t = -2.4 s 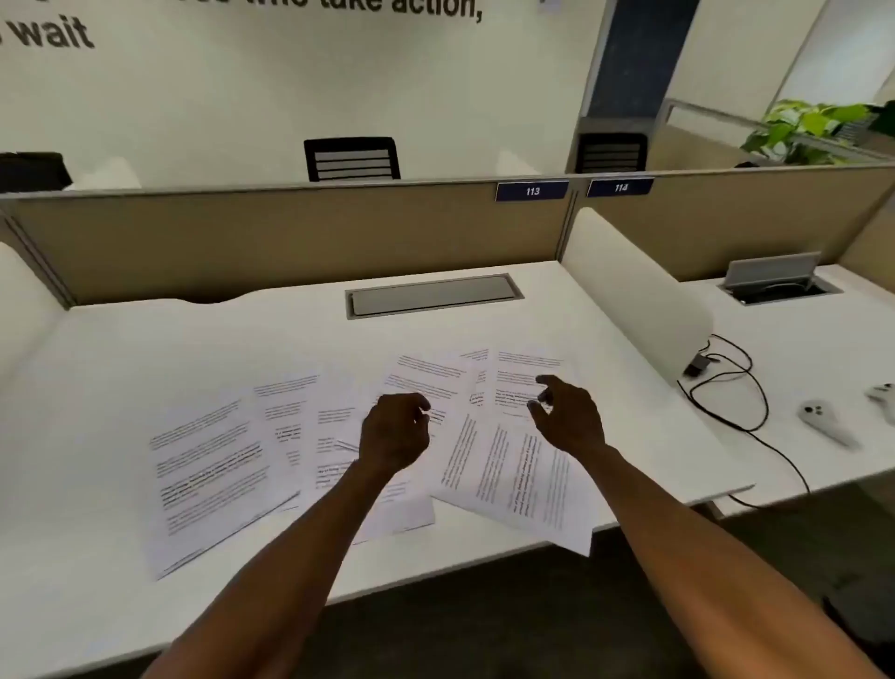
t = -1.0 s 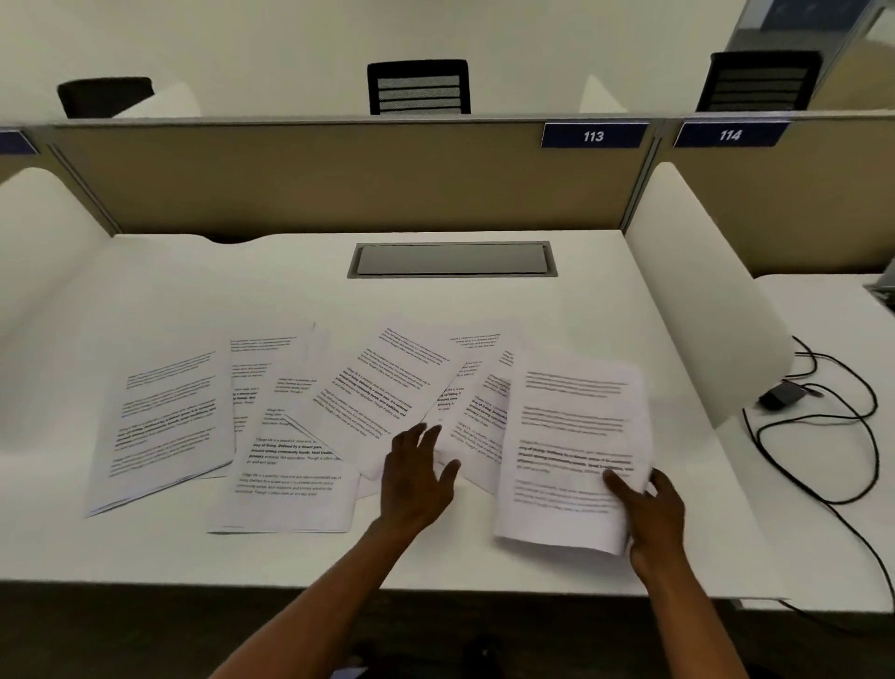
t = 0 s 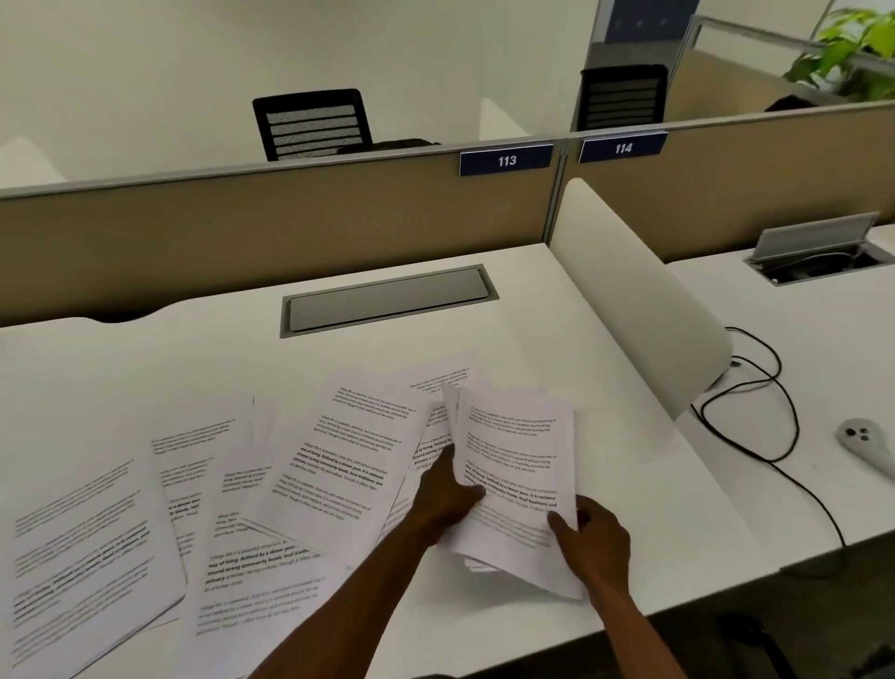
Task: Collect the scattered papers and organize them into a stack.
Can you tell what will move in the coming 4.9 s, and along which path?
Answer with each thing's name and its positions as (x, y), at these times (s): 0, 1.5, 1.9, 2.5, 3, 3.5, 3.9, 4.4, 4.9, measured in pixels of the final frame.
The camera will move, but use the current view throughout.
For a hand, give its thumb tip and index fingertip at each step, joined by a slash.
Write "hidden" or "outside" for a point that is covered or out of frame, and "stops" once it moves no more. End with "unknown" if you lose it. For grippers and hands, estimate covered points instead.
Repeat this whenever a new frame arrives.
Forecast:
stack of printed papers: (515, 487) (474, 485) (484, 488) (458, 495) (475, 488) (476, 487) (498, 469) (475, 508) (470, 486)
printed paper sheet: (343, 465) (348, 439) (384, 374) (482, 494) hidden hidden hidden hidden hidden
printed paper sheet: (431, 420) (431, 420) (431, 420) (431, 420) (429, 407) (461, 389) (418, 382) (501, 473) hidden
left hand: (489, 485)/(467, 446) (308, 426)/(305, 415) (334, 372)/(327, 352) (435, 484)/(423, 458) (424, 449)/(385, 416) (443, 429)/(434, 413) (379, 371)/(374, 339) (439, 454)/(437, 422) (417, 483)/(385, 452)
right hand: (549, 515)/(565, 500) (526, 495)/(538, 471) (519, 488)/(535, 464) (531, 467)/(525, 471) (539, 497)/(555, 467) (537, 498)/(557, 469) (562, 494)/(578, 464) (544, 457)/(537, 462) (552, 495)/(567, 460)

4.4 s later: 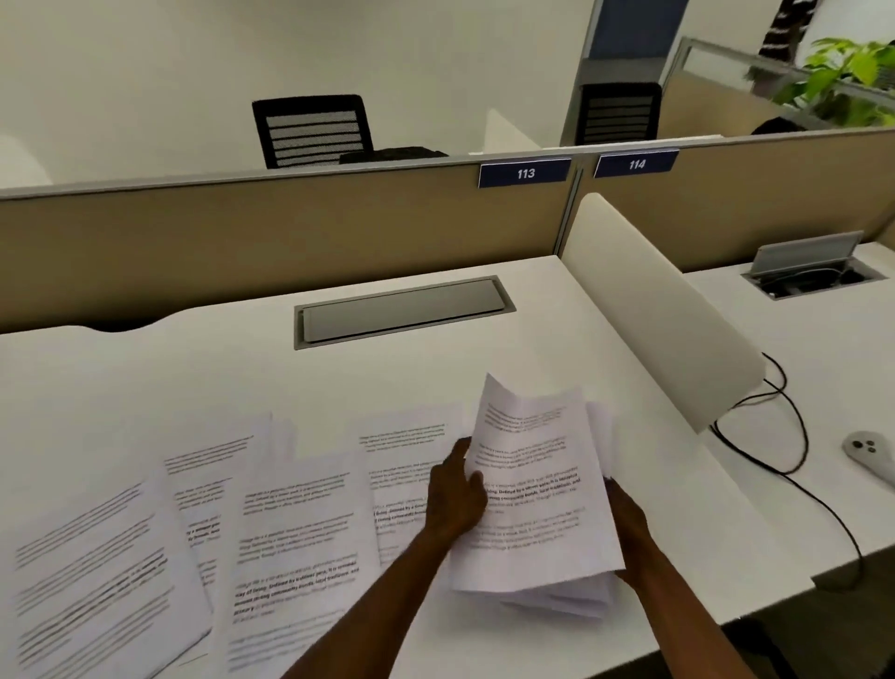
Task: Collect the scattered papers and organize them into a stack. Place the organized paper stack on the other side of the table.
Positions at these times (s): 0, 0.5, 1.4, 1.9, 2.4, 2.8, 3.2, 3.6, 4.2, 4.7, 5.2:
stack of printed papers: (562, 539) (551, 516) (696, 558) (696, 558) (696, 558) (652, 538) (653, 539) (613, 543) (549, 563) (504, 564) (504, 564)
printed paper sheet: (406, 476) (406, 476) (406, 476) (549, 563) (655, 545) (686, 558) hidden hidden hidden hidden hidden
printed paper sheet: (296, 567) (296, 567) (296, 567) (296, 567) (296, 567) (296, 567) (296, 567) (296, 567) (296, 567) (296, 567) outside
left hand: (479, 473)/(474, 439) (462, 504)/(419, 470) (507, 561)/(455, 481) (479, 571)/(425, 499) (498, 535)/(460, 485) (566, 558)/(527, 509) (556, 519)/(503, 494) (545, 521)/(499, 505) (489, 544)/(445, 513) (379, 610)/(315, 588) (290, 639)/(216, 641)
right hand: (585, 474)/(575, 480) (594, 513)/(605, 477) (640, 508)/(692, 471) (468, 518)/(504, 480) (581, 492)/(588, 472) (629, 519)/(682, 504) (611, 522)/(652, 493) (591, 534)/(619, 488) (545, 539)/(554, 483) (515, 541)/(515, 506) (369, 675)/(354, 614)

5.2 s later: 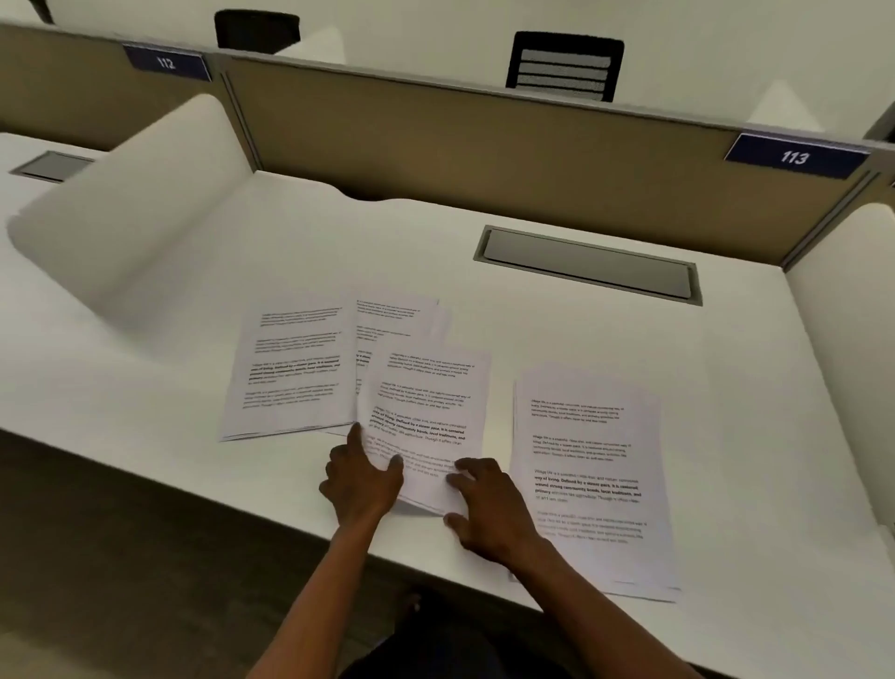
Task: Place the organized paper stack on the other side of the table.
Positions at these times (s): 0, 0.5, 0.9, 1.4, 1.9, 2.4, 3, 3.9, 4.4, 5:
printed paper sheet: (422, 423) (443, 412) (567, 425) (587, 474) hidden hidden hidden hidden hidden hidden
printed paper sheets: (387, 329) (387, 329) (387, 329) (387, 329) (387, 329) (416, 368) (438, 391) (621, 414) (640, 456) (664, 445)
left hand: (401, 456)/(355, 429) (440, 420)/(442, 395) (534, 438)/(537, 416) (439, 427)/(417, 401) (405, 427)/(402, 390) (407, 424)/(401, 384) (475, 444)/(453, 421) (525, 399)/(538, 405) (578, 467)/(547, 439) (555, 464)/(522, 433)
right hand: (445, 512)/(448, 469) (484, 436)/(498, 423) (602, 427)/(604, 407) (639, 461)/(655, 436) (546, 436)/(556, 397) (460, 406)/(469, 403) (469, 413)/(467, 392) (657, 461)/(656, 439) (671, 498)/(688, 479) (696, 494)/(702, 474)

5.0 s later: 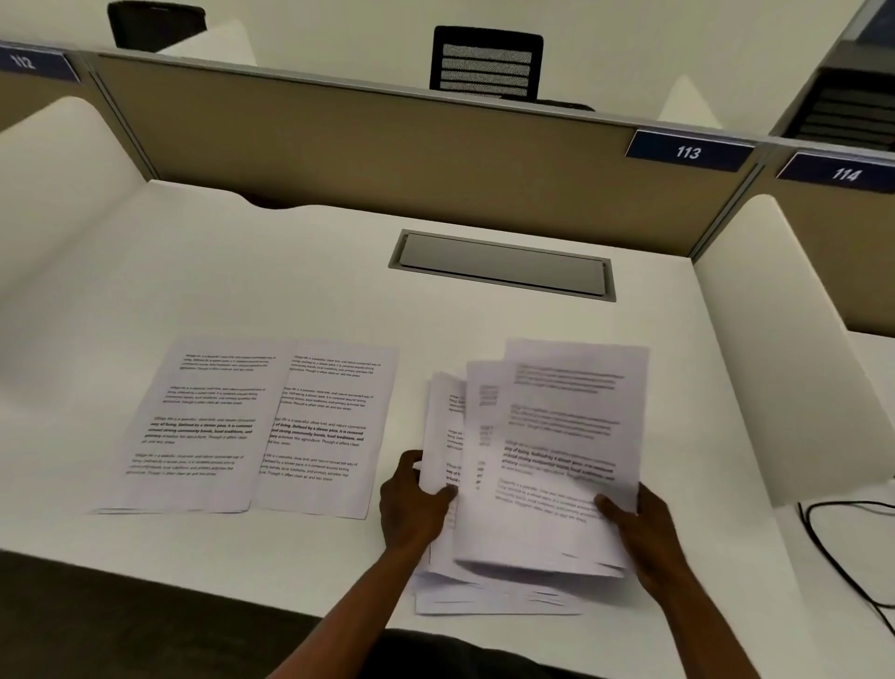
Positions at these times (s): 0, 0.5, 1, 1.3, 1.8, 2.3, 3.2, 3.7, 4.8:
printed paper sheets: (548, 462) (525, 461) (540, 452) (548, 443) (598, 396) (535, 449) hidden hidden hidden
printed paper sheet: (324, 427) (324, 427) (324, 427) (324, 427) (324, 427) (324, 427) (314, 422) (415, 421) hidden
printed paper sheet: (199, 424) (199, 424) (199, 424) (199, 424) (199, 424) (199, 424) (199, 424) (199, 424) (501, 423)
left hand: (458, 484)/(426, 454) (462, 504)/(415, 440) (468, 509)/(424, 455) (465, 494)/(423, 454) (447, 506)/(422, 456) (439, 505)/(418, 463) (338, 459)/(314, 437) (289, 458)/(253, 438) (516, 505)/(491, 457)
right hand: (598, 500)/(606, 477) (595, 493)/(601, 474) (616, 471)/(618, 465) (599, 476)/(603, 463) (624, 448)/(638, 425) (582, 459)/(589, 447) (402, 430)/(411, 432) (443, 416)/(452, 390) (503, 419)/(512, 394)

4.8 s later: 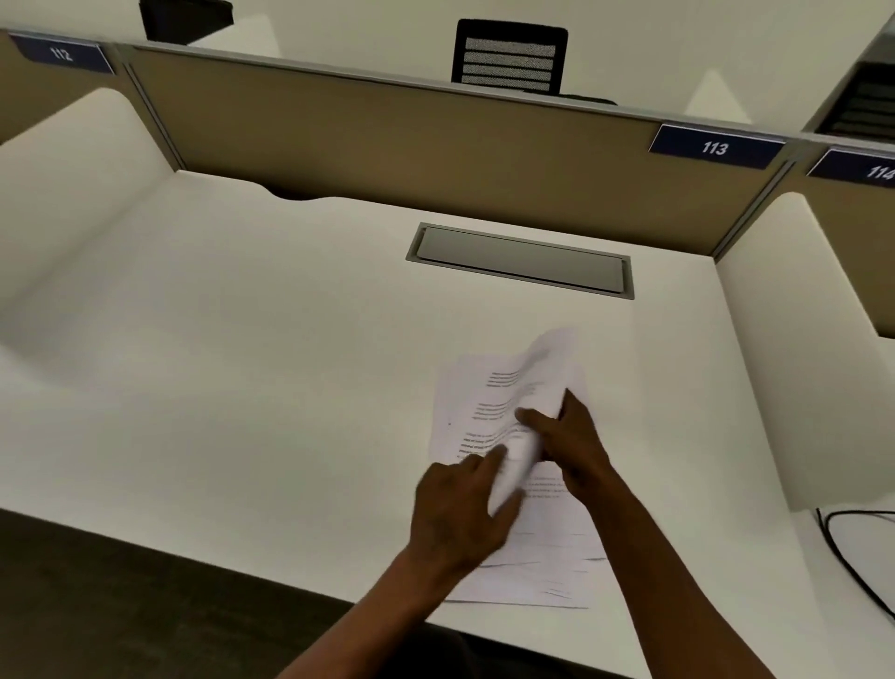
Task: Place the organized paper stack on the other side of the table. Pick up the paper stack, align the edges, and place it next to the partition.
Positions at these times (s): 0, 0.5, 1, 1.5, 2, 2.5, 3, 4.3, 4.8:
stack of printed papers: (517, 497) (533, 477) (539, 484) (536, 481) (530, 481) (529, 478) (526, 434) (524, 375) (524, 376)
printed paper sheet: (515, 413) (544, 449) hidden hidden hidden hidden hidden hidden hidden
left hand: (526, 495)/(503, 448) (485, 484)/(442, 442) (471, 439)/(433, 435) (487, 445)/(458, 422) (479, 436)/(462, 428) (486, 444)/(477, 423) (478, 410)/(467, 387) (454, 376)/(454, 355) (460, 385)/(459, 353)
right hand: (515, 411)/(526, 387) (570, 445)/(609, 420) (559, 466)/(612, 411) (553, 469)/(597, 415) (552, 469)/(596, 417) (546, 460)/(593, 416) (559, 430)/(557, 408) (555, 390)/(556, 366) (548, 401)/(552, 380)

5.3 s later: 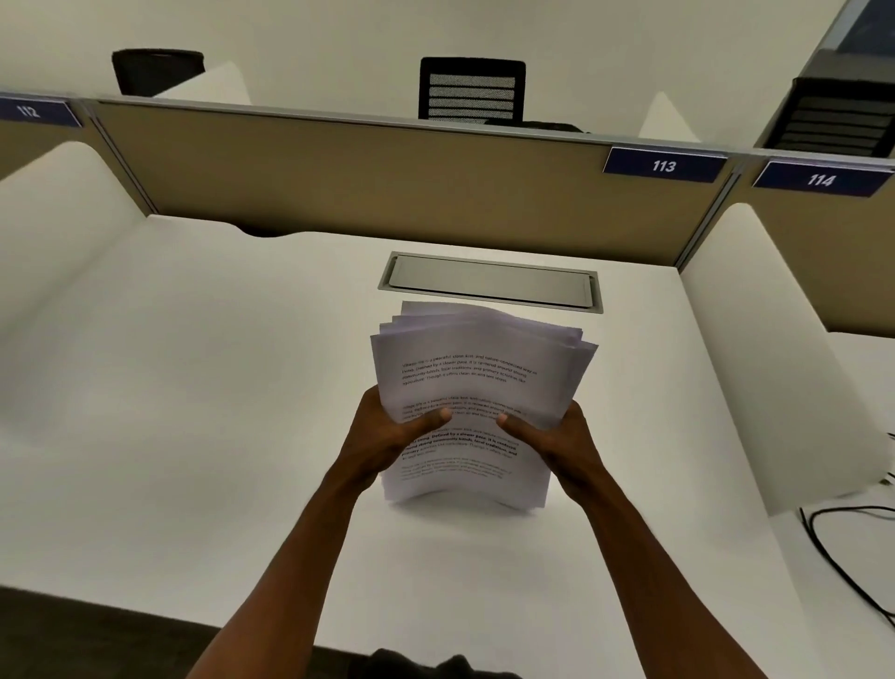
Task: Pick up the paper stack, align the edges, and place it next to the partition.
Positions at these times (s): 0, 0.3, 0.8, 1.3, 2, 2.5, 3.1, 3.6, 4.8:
stack of printed papers: (475, 409) (475, 407) (472, 410) (474, 404) (478, 407) (476, 409) (469, 405) (464, 404) (444, 374)
left hand: (449, 413)/(437, 381) (432, 410)/(419, 383) (427, 415)/(416, 391) (425, 393)/(407, 361) (407, 334)/(408, 346) (399, 329)/(409, 352) (424, 402)/(409, 378) (421, 418)/(400, 388) (408, 420)/(386, 395)
right hand: (501, 418)/(508, 385) (511, 429)/(510, 401) (505, 431)/(508, 397) (534, 390)/(535, 368) (575, 338)/(547, 365) (562, 340)/(555, 378) (508, 404)/(515, 388) (500, 419)/(508, 396) (480, 415)/(486, 395)

